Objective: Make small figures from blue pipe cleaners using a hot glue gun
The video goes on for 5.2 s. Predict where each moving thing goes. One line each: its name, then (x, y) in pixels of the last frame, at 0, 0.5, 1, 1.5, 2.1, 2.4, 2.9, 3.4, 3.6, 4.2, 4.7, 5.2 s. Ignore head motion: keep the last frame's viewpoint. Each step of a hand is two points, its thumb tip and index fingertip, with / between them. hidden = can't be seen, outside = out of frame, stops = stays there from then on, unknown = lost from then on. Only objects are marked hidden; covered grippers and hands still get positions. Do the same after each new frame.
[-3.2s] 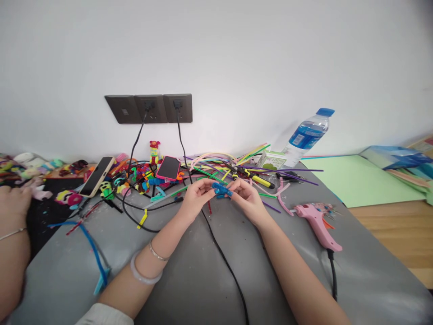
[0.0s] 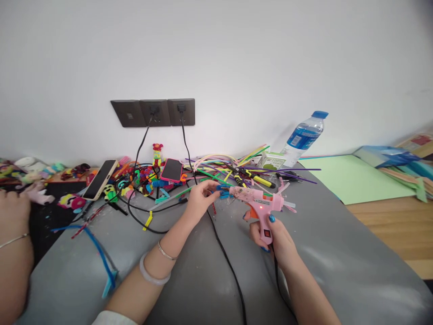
pink hot glue gun: (260, 207) (258, 207) (259, 206) (261, 206) (264, 206) (266, 206) (268, 205) (293, 200) (327, 208) (309, 213) stops
right hand: (266, 213)/(246, 220) (265, 214)/(245, 221) (266, 215)/(248, 224) (268, 215)/(251, 224) (271, 214)/(255, 224) (271, 214)/(257, 224) (272, 214)/(258, 224) (294, 210)/(290, 226) (314, 216)/(316, 223) (315, 209)/(321, 208) (236, 188)/(231, 190) (235, 187)/(233, 190)

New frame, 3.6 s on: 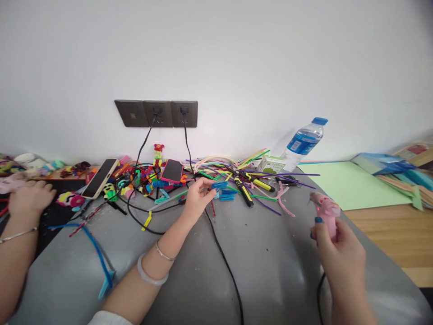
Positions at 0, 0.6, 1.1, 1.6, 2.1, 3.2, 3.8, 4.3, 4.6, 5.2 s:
pink hot glue gun: (326, 213) (308, 217) stops
right hand: (314, 220)/(315, 228) (314, 214)/(320, 213) (236, 191)/(231, 193) (235, 190)/(233, 193) (233, 189)/(233, 193) (230, 188)/(231, 192) (227, 190)/(229, 194) stops

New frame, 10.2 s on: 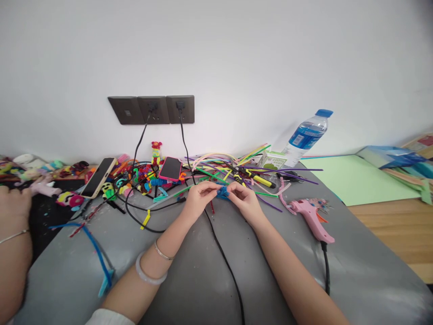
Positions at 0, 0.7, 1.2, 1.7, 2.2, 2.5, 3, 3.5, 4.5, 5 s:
left hand: (219, 191)/(222, 189) (219, 191)/(222, 189) (220, 192)/(222, 189) (220, 192)/(222, 189) (220, 192)/(222, 189) (220, 192)/(222, 189) (221, 192)/(212, 186) (222, 188)/(214, 189) (223, 201)/(223, 186) (223, 196)/(223, 189)

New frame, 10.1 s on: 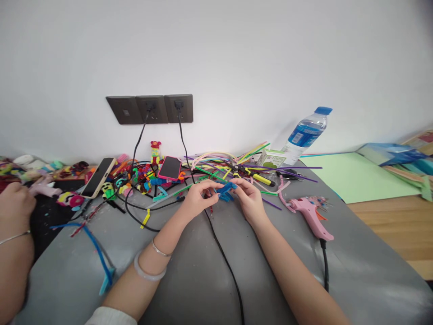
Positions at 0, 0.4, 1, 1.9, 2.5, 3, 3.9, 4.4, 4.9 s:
pink hot glue gun: (309, 211) (309, 211) (309, 211) (309, 211) (309, 211) (326, 211) (363, 211) (285, 211) (268, 210)
left hand: (219, 195)/(225, 188) (219, 196)/(225, 189) (218, 188)/(220, 180) (222, 189)/(219, 185) (219, 188)/(216, 182) (218, 186)/(214, 182) (220, 189)/(217, 182) (224, 192)/(220, 187) (225, 195)/(222, 189)
right hand: (232, 184)/(229, 183) (232, 184)/(229, 183) (232, 184)/(230, 183) (227, 190)/(226, 191) (228, 190)/(227, 189) (287, 196)/(286, 191) (340, 213)/(335, 215) (294, 212)/(261, 216) (273, 212)/(259, 237)

